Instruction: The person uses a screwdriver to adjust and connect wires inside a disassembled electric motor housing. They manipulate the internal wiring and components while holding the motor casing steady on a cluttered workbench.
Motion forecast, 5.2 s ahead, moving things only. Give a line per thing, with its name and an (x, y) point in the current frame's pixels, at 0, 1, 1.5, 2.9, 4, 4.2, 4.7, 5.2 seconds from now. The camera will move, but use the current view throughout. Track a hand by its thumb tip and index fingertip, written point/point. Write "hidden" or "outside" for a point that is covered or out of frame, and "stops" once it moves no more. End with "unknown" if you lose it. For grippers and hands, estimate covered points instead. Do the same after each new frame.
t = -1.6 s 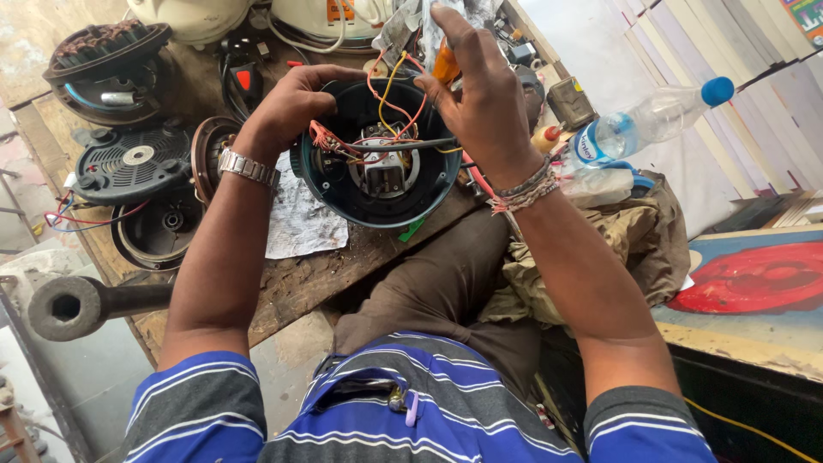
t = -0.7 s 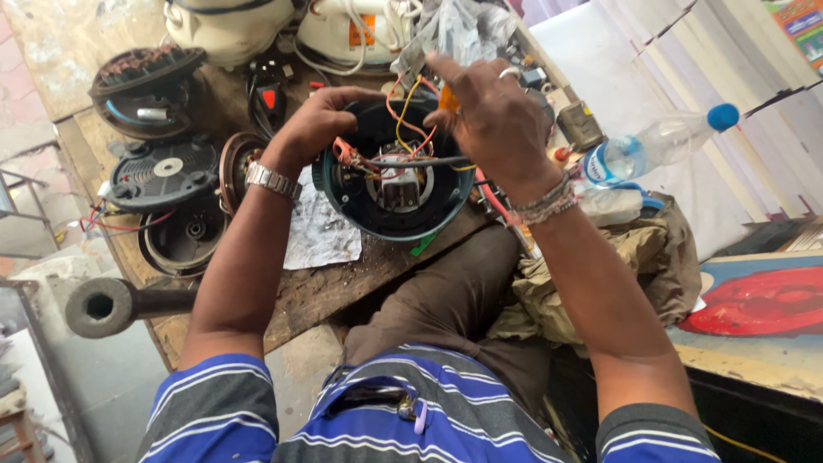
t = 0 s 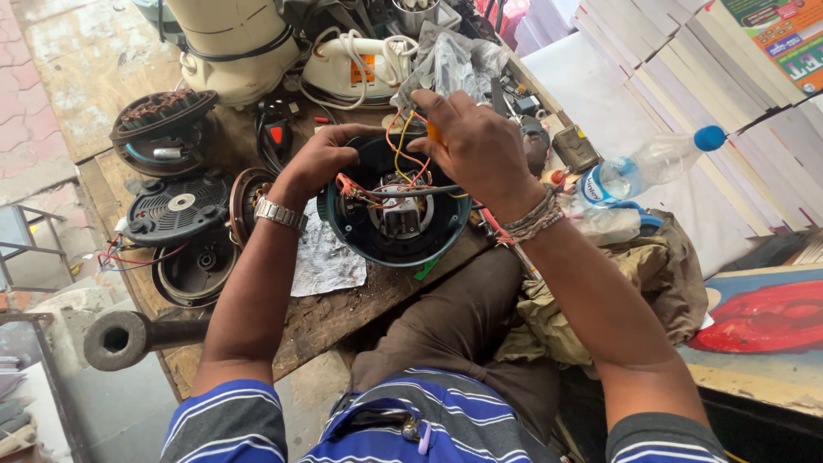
right hand: (416, 145)/(422, 95) (418, 135)/(418, 89) (431, 142)/(443, 93) (419, 146)/(408, 100) (425, 147)/(410, 115) (422, 139)/(412, 95) (411, 145)/(398, 99) (426, 138)/(396, 109)

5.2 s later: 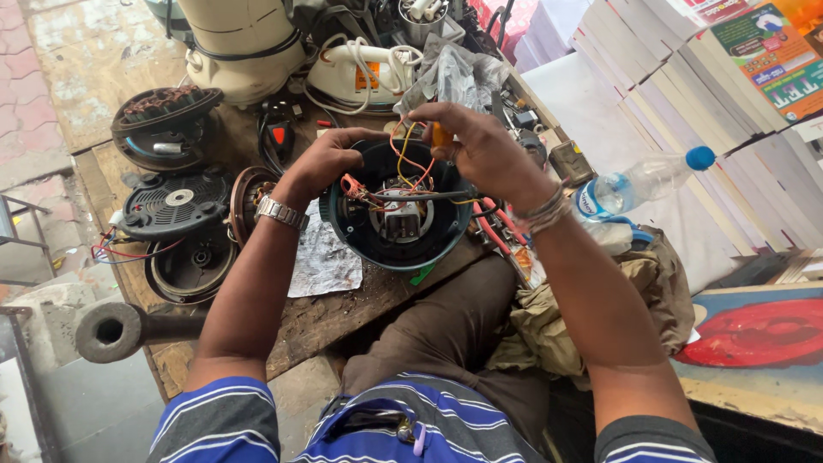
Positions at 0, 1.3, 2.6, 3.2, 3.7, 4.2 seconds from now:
orange-handled screwdriver: (438, 143) (449, 145) (451, 164) (458, 168) (447, 165) (446, 173)
left hand: (357, 165)/(386, 138) (359, 169)/(388, 145) (377, 158)/(413, 142) stops
right hand: (435, 145)/(408, 115) (459, 85)/(445, 109) (465, 123)/(448, 116) (493, 123)/(471, 113) (440, 127)/(417, 127) (464, 165)/(451, 179)

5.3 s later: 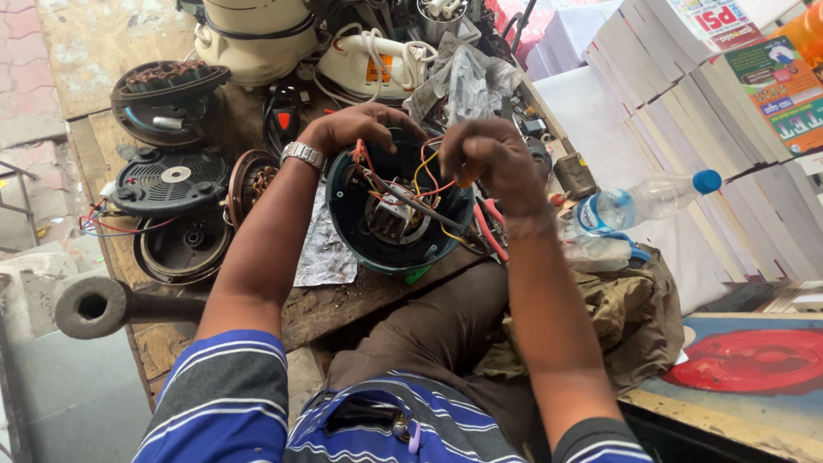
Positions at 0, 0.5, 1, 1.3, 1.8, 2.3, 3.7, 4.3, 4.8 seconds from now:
orange-handled screwdriver: (467, 176) (469, 176) (462, 170) (458, 177) (459, 175) (454, 172) (459, 168) (455, 170) (445, 174)
right hand: (468, 143)/(450, 162) (511, 123)/(483, 127) (482, 111)/(456, 112) (469, 127)/(447, 138) (500, 139)/(484, 127) (449, 116)/(429, 120) (465, 113)/(442, 109) (463, 147)/(440, 158) (439, 119)/(416, 122)

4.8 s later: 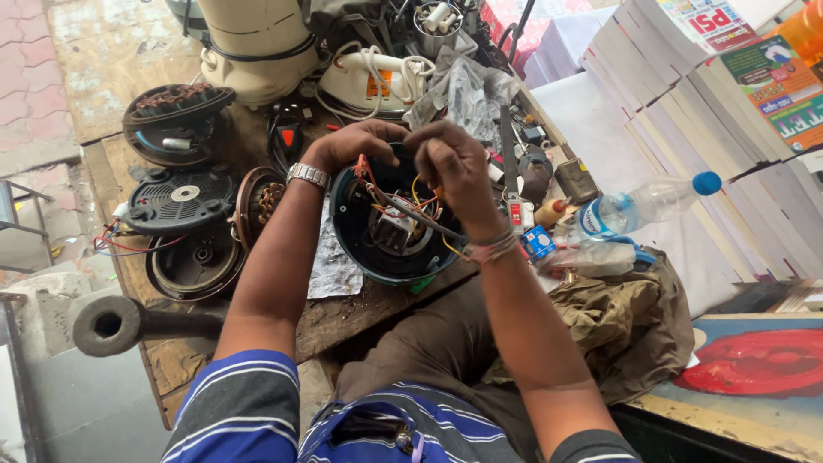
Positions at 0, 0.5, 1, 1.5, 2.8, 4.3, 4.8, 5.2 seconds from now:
orange-handled screwdriver: (440, 190) (454, 186) (465, 170) (521, 171) (479, 266) (427, 261) (427, 265) (429, 270)
dark round motor housing with wires: (399, 216) (398, 219) (401, 216) (428, 210) (431, 212) (427, 224) stops
left hand: (392, 161)/(418, 148) (389, 167)/(421, 155) (385, 164)/(414, 145) (386, 164)/(410, 145) (388, 172)/(400, 160) (386, 187)/(398, 179) stops
right hand: (431, 137)/(410, 141) (480, 139)/(458, 122) (444, 176)/(466, 128) (521, 181)/(596, 145) (483, 278)/(523, 236) (425, 276)/(416, 238) (432, 279)/(417, 251) (430, 280)/(404, 261)

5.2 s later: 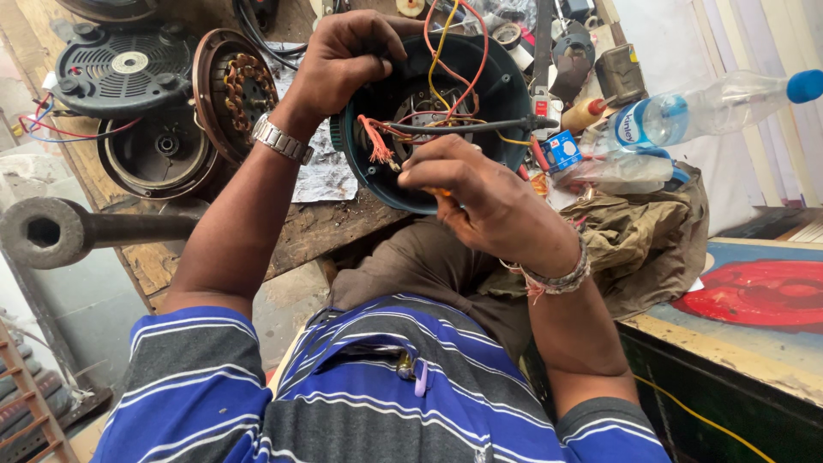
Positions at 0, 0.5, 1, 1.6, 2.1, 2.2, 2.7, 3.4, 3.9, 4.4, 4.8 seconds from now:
orange-handled screwdriver: (437, 188) (428, 191) (432, 188) (428, 192) (429, 193) (429, 191) (426, 192) (418, 160) (417, 165) (417, 154) (426, 140)
dark round motor housing with wires: (433, 123) (431, 122) (432, 123) (434, 122) (433, 121) (432, 122) (433, 122) (435, 108) (431, 105) stops
left hand: (383, 70)/(397, 59) (380, 70)/(397, 58) (381, 67)/(397, 57) (382, 67)/(396, 59) (381, 68)/(396, 56) (381, 68)/(396, 56) (381, 69)/(395, 57) (379, 56)/(392, 41) (378, 50)/(390, 36) (381, 44)/(391, 34) (382, 45)/(392, 34)
right hand: (437, 199)/(406, 175) (430, 201)/(393, 184) (436, 197)/(402, 181) (429, 199)/(394, 184) (431, 199)/(394, 186) (433, 199)/(398, 183) (427, 201)/(390, 185) (401, 172)/(382, 122) (404, 174)/(383, 127) (398, 167)/(398, 105) (399, 160)/(407, 100)

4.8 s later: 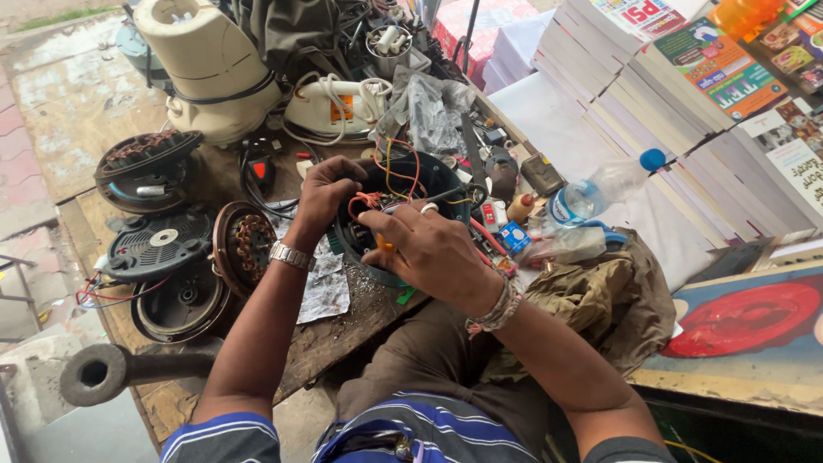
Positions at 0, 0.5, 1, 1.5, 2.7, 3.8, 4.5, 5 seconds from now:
right hand: (370, 258)/(366, 217) (372, 259)/(355, 223) (370, 258)/(361, 218) (374, 253)/(372, 207) (370, 257)/(361, 219) (369, 258)/(348, 227) (362, 263)/(355, 222) (361, 265)/(351, 220)

